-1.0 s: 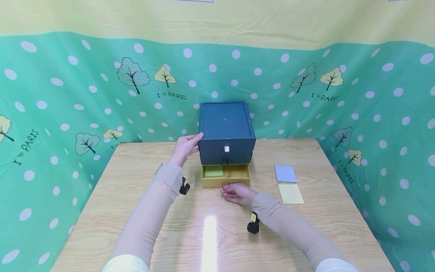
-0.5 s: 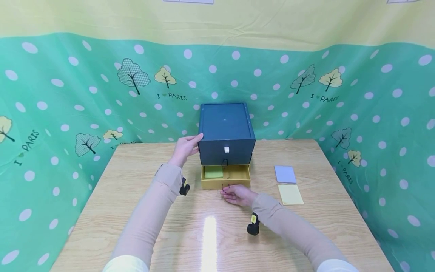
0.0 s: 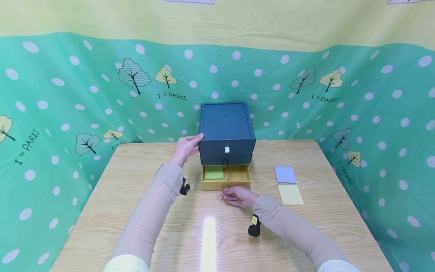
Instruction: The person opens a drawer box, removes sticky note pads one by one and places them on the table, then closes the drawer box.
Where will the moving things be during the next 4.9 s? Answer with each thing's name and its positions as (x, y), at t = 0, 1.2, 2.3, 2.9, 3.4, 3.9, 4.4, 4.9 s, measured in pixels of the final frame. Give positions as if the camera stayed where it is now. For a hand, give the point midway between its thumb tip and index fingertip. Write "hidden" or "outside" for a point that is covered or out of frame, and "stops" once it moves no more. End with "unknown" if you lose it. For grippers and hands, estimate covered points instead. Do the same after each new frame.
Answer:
right hand: (221, 194) (221, 199) (221, 204) (222, 205) (222, 209) (223, 210) (224, 211) (224, 214)

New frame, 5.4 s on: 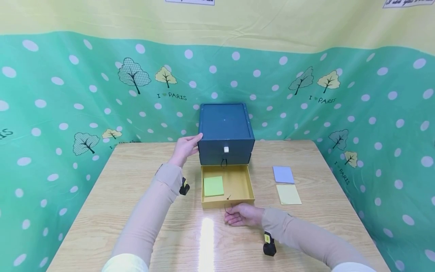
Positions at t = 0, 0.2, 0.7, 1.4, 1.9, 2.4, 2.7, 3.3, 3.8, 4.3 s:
right hand: (223, 216) (224, 217) (223, 220) (223, 224) (224, 226) (224, 228) (225, 231) (227, 234) (227, 232) (225, 207)

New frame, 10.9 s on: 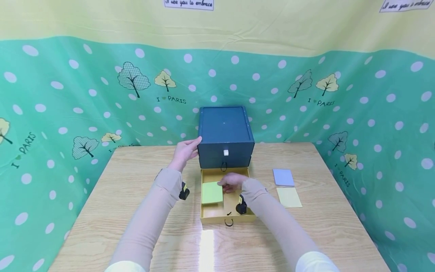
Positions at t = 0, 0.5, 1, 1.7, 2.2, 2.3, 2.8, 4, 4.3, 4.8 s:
green sticky note pad: (212, 193) (212, 192) (214, 191) (215, 194) (219, 195) (220, 195) (225, 196) (255, 199) (268, 202) (282, 214)
right hand: (217, 186) (217, 186) (218, 185) (219, 187) (223, 188) (225, 188) (229, 190) (259, 193) (273, 198) (286, 209)

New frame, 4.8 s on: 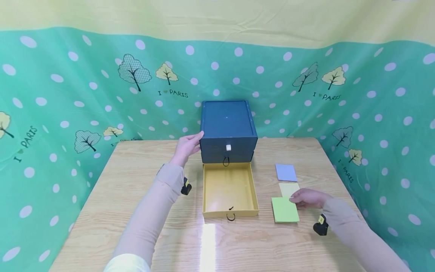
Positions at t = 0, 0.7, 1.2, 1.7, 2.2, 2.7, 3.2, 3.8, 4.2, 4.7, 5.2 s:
green sticky note pad: (285, 209) (295, 216) stops
right hand: (289, 205) (300, 212) (306, 214) (306, 214) (305, 204) (296, 189) (279, 181) (258, 182) (243, 194) (231, 217) (230, 229)

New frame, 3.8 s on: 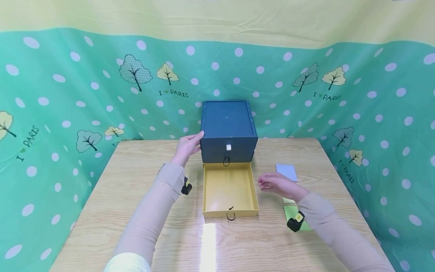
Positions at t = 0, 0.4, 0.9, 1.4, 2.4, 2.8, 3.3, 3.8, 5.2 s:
right hand: (258, 182) (243, 194) (231, 216) (229, 229) (223, 226) (224, 224) (224, 218) (222, 213) (222, 207)

